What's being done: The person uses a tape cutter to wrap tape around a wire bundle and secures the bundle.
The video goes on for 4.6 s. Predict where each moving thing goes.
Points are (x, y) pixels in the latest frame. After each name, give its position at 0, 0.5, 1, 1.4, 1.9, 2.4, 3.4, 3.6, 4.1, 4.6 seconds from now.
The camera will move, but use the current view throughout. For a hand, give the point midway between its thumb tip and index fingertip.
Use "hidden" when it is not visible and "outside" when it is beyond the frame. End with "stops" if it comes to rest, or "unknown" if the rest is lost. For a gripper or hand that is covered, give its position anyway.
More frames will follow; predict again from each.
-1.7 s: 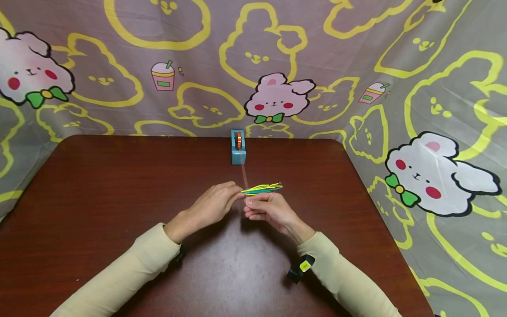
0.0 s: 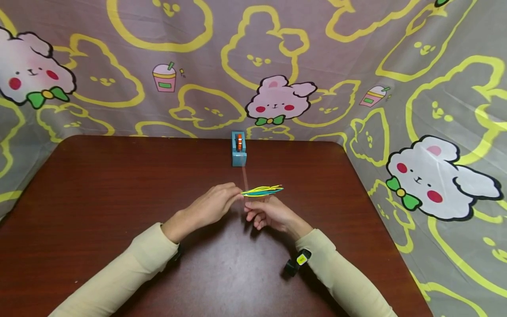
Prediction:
right hand: (245, 209) (248, 206) (246, 203) (246, 202) (246, 201) (245, 199) (267, 183) (267, 179) (257, 189) (256, 196)

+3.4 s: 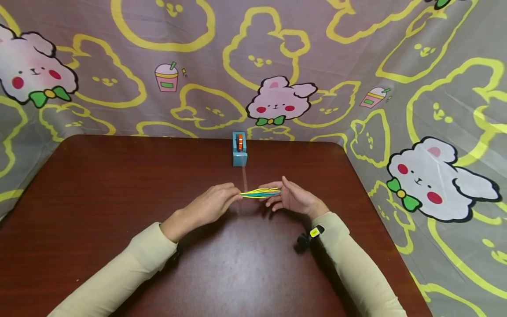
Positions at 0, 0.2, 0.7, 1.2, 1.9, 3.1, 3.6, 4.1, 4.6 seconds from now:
left hand: (241, 200) (241, 200) (241, 200) (241, 199) (240, 200) (233, 195) (234, 197) (233, 194) (233, 191)
right hand: (268, 183) (267, 179) (257, 189) (256, 196) (255, 197) (253, 197) (254, 197) (252, 194) (264, 173)

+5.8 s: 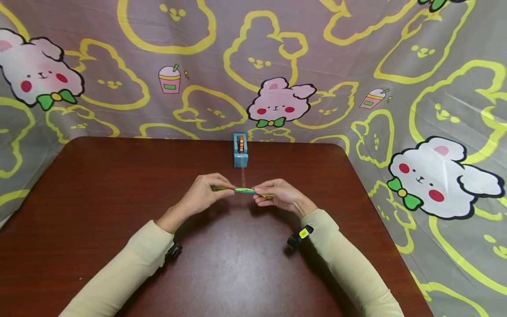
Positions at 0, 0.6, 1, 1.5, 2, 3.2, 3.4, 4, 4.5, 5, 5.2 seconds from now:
left hand: (234, 191) (230, 180) (233, 181) (234, 184) (234, 189) (234, 187) (235, 188) (236, 186) (228, 174) (234, 178) (234, 182)
right hand: (254, 191) (252, 190) (252, 189) (252, 188) (252, 186) (260, 177) (257, 178) (255, 184) stops

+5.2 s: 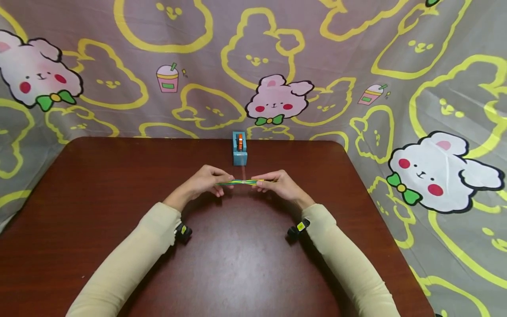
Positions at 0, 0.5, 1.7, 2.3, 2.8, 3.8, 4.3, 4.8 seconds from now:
right hand: (254, 182) (256, 179) (254, 178) (252, 178) (252, 178) (253, 177) (253, 176) (259, 166)

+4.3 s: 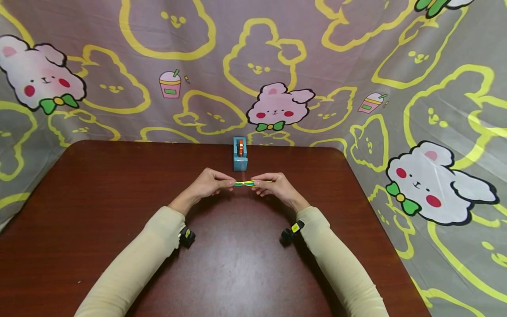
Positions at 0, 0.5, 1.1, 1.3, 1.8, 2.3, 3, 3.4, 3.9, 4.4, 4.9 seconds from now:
left hand: (235, 183) (234, 183) (235, 184) (234, 180) (232, 176) (229, 175) (231, 180) (231, 179) (231, 178) (230, 179) (228, 172)
right hand: (253, 182) (259, 171) (255, 179) (255, 180) (253, 181) (254, 179) (254, 179) (257, 171) (256, 170) (254, 175) (253, 176)

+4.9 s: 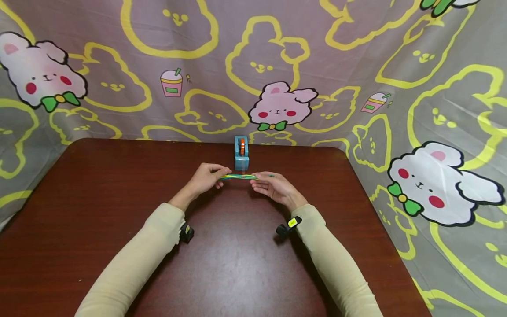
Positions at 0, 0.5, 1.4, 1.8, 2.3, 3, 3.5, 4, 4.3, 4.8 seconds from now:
left hand: (229, 171) (230, 174) (231, 171) (231, 170) (232, 172) (231, 170) (224, 161) (226, 161) (227, 166) (226, 167)
right hand: (254, 175) (254, 176) (256, 170) (263, 163) (255, 168) stops

